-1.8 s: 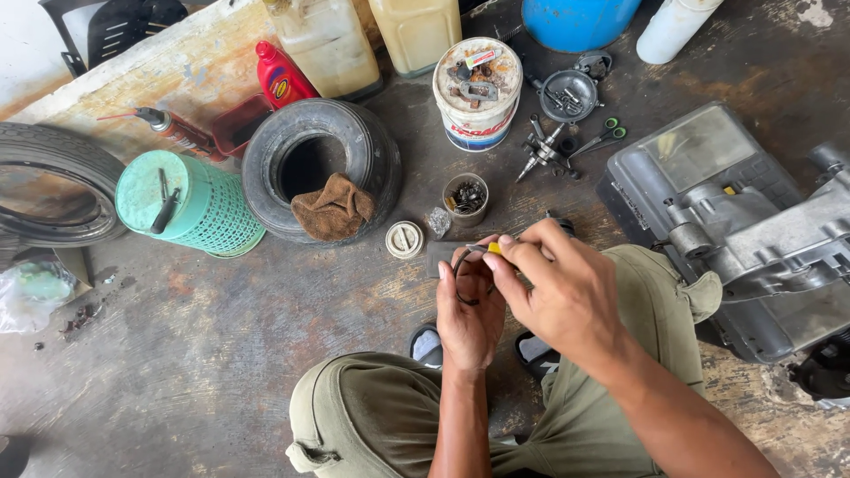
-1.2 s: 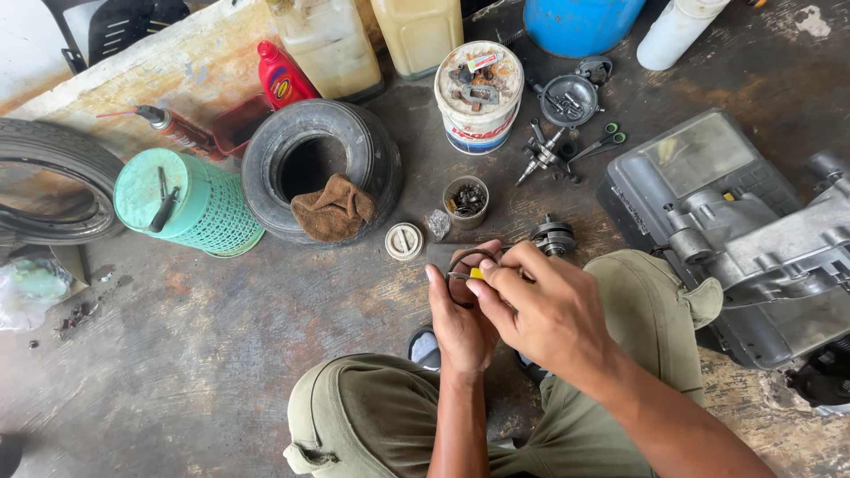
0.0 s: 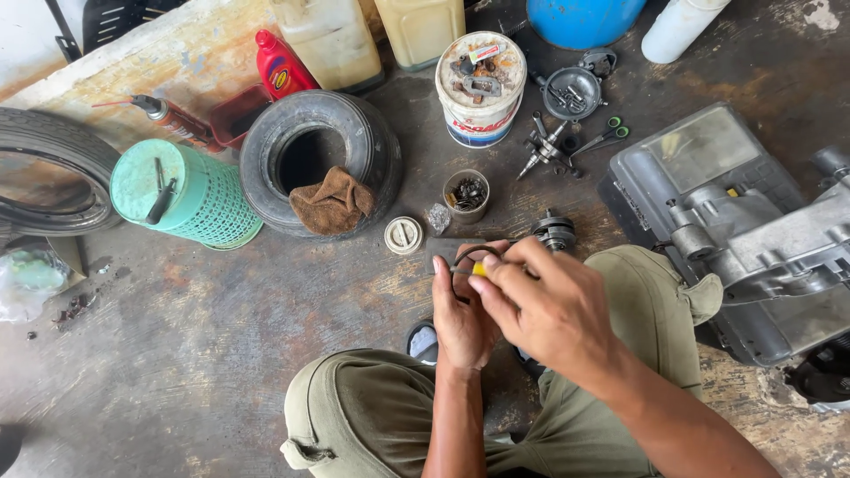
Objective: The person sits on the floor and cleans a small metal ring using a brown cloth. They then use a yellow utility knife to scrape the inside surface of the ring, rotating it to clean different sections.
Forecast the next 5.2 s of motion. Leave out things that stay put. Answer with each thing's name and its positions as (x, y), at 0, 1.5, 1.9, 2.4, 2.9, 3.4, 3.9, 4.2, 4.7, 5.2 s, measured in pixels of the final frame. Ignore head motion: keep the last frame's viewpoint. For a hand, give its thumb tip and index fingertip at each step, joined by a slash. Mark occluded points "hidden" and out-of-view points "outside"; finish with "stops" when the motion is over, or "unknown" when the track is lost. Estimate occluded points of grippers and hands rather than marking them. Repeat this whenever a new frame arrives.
thin metal ring: (478, 275) (480, 277) (479, 277) (464, 275) (474, 272) (456, 257) (451, 263) (448, 258) (467, 253) (477, 258)
yellow utility knife: (483, 268) (485, 273) (494, 258) (537, 251) (505, 265) (540, 257) (543, 248) (533, 258) (525, 257) (515, 270)
left hand: (429, 261)/(495, 249) (427, 261)/(495, 256) (426, 262)/(499, 254) (409, 262)/(483, 237) (431, 268)/(487, 238) (448, 293)/(425, 216) (482, 290)/(416, 243) (465, 291)/(420, 244) (495, 283)/(403, 229) (509, 289)/(402, 230)
right hand: (478, 275)/(487, 270) (476, 278)/(487, 272) (488, 268)/(497, 264) (517, 248)/(523, 238) (494, 272)/(493, 253) (523, 254)/(518, 239) (531, 254)/(514, 226) (528, 260)/(503, 230) (515, 271)/(506, 242) (511, 281)/(502, 262)

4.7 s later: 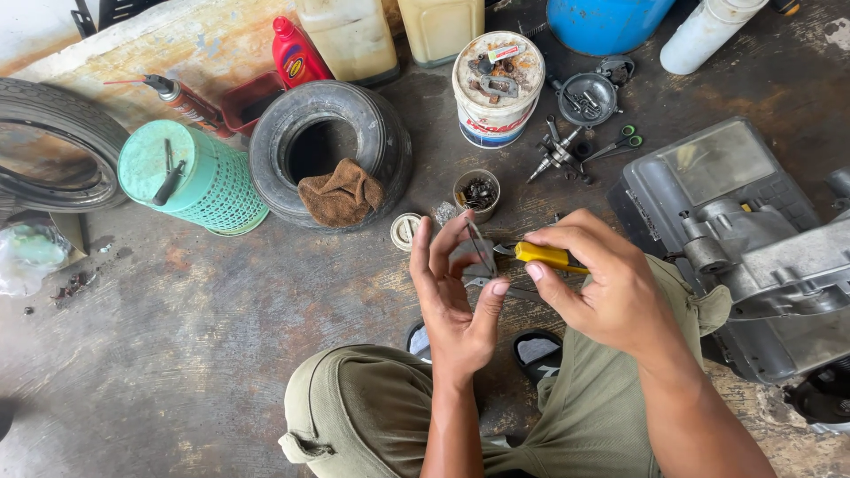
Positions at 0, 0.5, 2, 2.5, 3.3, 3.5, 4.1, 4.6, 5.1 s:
thin metal ring: (482, 248) (493, 254) (505, 257) (504, 257) (506, 258) (505, 256) (501, 253) (513, 264) (515, 263)
yellow utility knife: (542, 255) (530, 268) (534, 262) (531, 266) (530, 265) (531, 263) (537, 260) (542, 270) (532, 258)
left hand: (509, 279)/(418, 220) (523, 286)/(418, 221) (535, 291)/(415, 219) (536, 289)/(414, 221) (537, 293)/(416, 221) (537, 290)/(416, 220) (534, 288)/(410, 219) (539, 298)/(424, 222) (540, 298)/(431, 221)
right hand: (531, 269)/(523, 239) (526, 278)/(518, 259) (518, 270)/(524, 255) (519, 273)/(524, 263) (520, 274)/(522, 261) (517, 274)/(524, 261) (530, 268)/(526, 255) (533, 275)/(531, 263) (527, 260)/(521, 248)

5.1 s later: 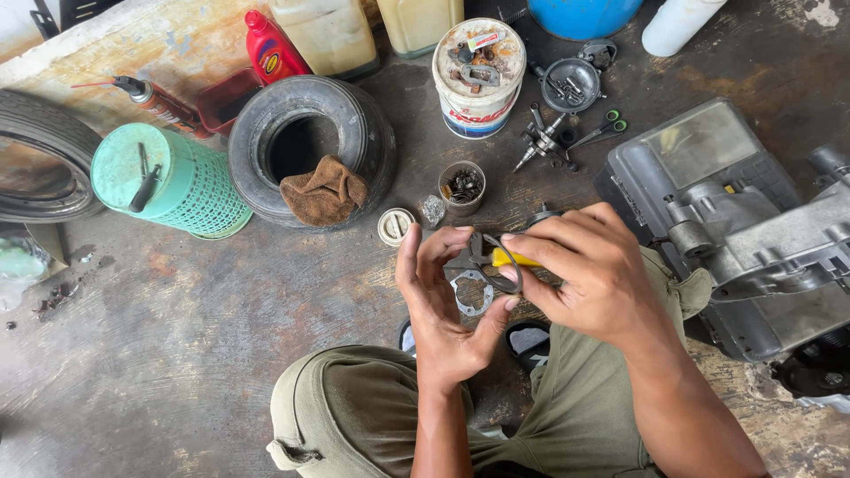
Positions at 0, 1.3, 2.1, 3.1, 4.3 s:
thin metal ring: (498, 264) (490, 266) (493, 268) (502, 273) (517, 283)
yellow utility knife: (515, 259) (513, 262) (519, 276) (530, 283) (524, 264)
left hand: (525, 298)/(410, 225) (523, 302)/(406, 226) (523, 302)/(406, 227) (528, 310)/(413, 230) (525, 326)/(427, 222)
right hand: (510, 260)/(504, 249) (500, 267)/(498, 255) (504, 294)/(500, 272) (519, 295)/(513, 280) (525, 273)/(532, 276)

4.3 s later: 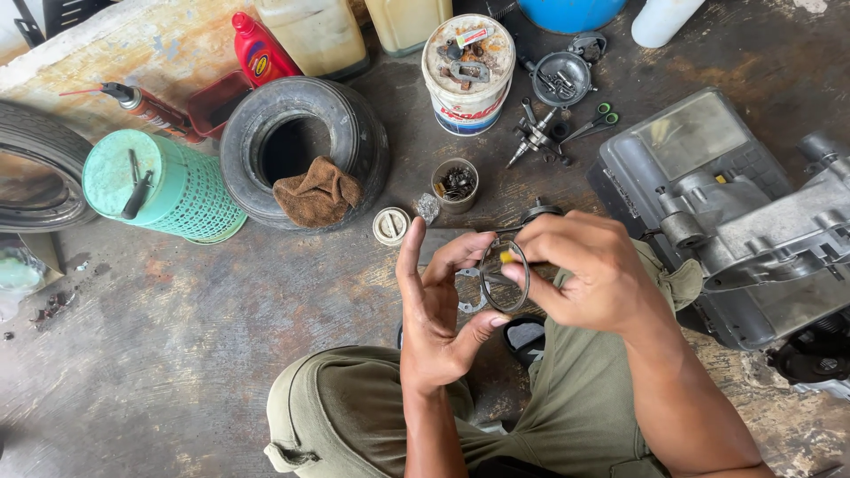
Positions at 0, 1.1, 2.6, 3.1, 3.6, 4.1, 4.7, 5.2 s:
thin metal ring: (505, 276) (517, 284) (513, 271) (500, 264) (501, 268) (494, 269) (478, 257) (461, 248)
yellow utility knife: (511, 258) (540, 273) (546, 245) (543, 242) (513, 244) (502, 256) (569, 224) (542, 252)
left hand: (513, 320)/(412, 218) (518, 326)/(443, 221) (520, 330)/(484, 231) (496, 302)/(489, 237) (494, 306)/(488, 236) (480, 309)/(485, 238) (496, 294)/(441, 228) (479, 280)/(419, 226)
right hand: (513, 266)/(520, 269) (524, 293)/(539, 277) (525, 243)/(509, 230) (525, 244)/(521, 228) (510, 255)/(521, 254) (499, 267)/(516, 272) (547, 217)/(544, 207) (519, 253)/(508, 229)

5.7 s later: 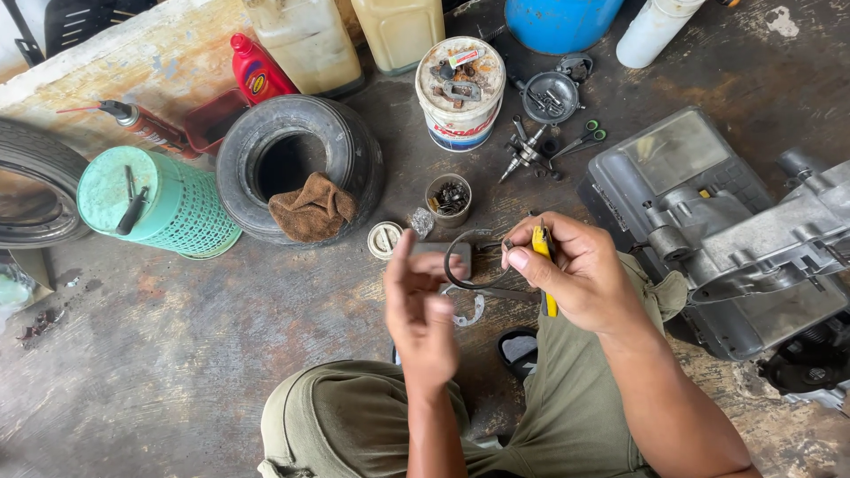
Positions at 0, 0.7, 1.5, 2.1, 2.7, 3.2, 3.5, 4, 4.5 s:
thin metal ring: (477, 259) (481, 256) (486, 250) (482, 277) (470, 261) (480, 263) (480, 261) (489, 260) (491, 258)
yellow utility knife: (545, 266) (548, 264) (560, 259) (553, 281) (530, 262) (503, 243) (504, 243) (507, 254) (509, 255)
left hand: (443, 291)/(405, 230) (493, 293)/(474, 252) (443, 263)/(429, 228) (475, 276)/(468, 240) (453, 278)/(448, 275) (461, 269)/(459, 272) (459, 268)/(460, 270) (462, 267)/(465, 270) (462, 268)/(467, 270)
right hand: (516, 262)/(512, 253) (521, 255)/(518, 252) (525, 252)/(525, 250) (518, 273)/(517, 273) (511, 288)/(503, 232) (497, 257)/(507, 252) (504, 255)/(510, 253) (500, 263)/(507, 268) (503, 266)/(509, 268)

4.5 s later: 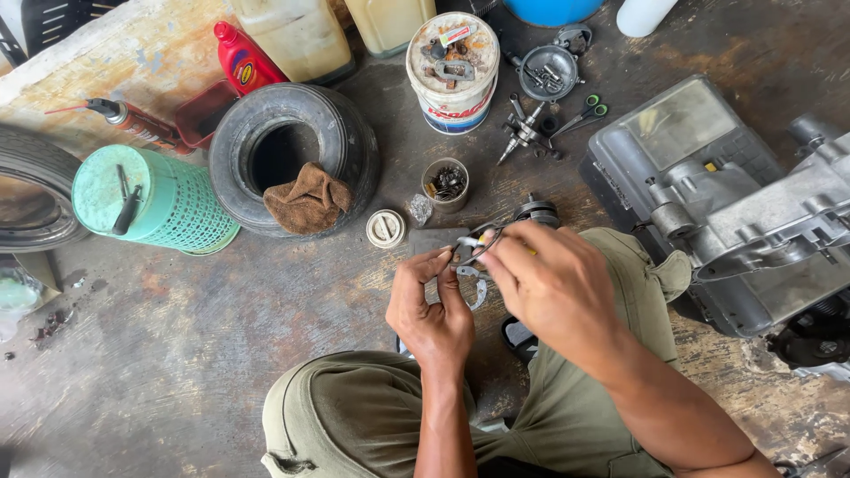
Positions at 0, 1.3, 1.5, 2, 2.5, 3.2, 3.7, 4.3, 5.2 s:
thin metal ring: (475, 246) (441, 283) (441, 279) (459, 275) (488, 293) (485, 263) (472, 256) stops
yellow utility knife: (494, 242) (496, 284) (502, 283) (516, 266) (512, 273) (528, 247) (488, 243) (478, 233) (482, 233)
left hand: (447, 257)/(452, 259) (435, 259)/(428, 256) (445, 264)/(417, 230) (405, 254)/(437, 236) (492, 278)/(492, 274) (460, 268)/(470, 252) (441, 266)/(445, 241) stops
right hand: (488, 252)/(495, 255) (473, 260)/(466, 272) (476, 254)/(468, 269) (483, 247)/(477, 255) (482, 258)/(477, 265) (492, 252)/(483, 206) (474, 251)/(477, 237) (476, 236)/(482, 235) (489, 244)/(485, 240)

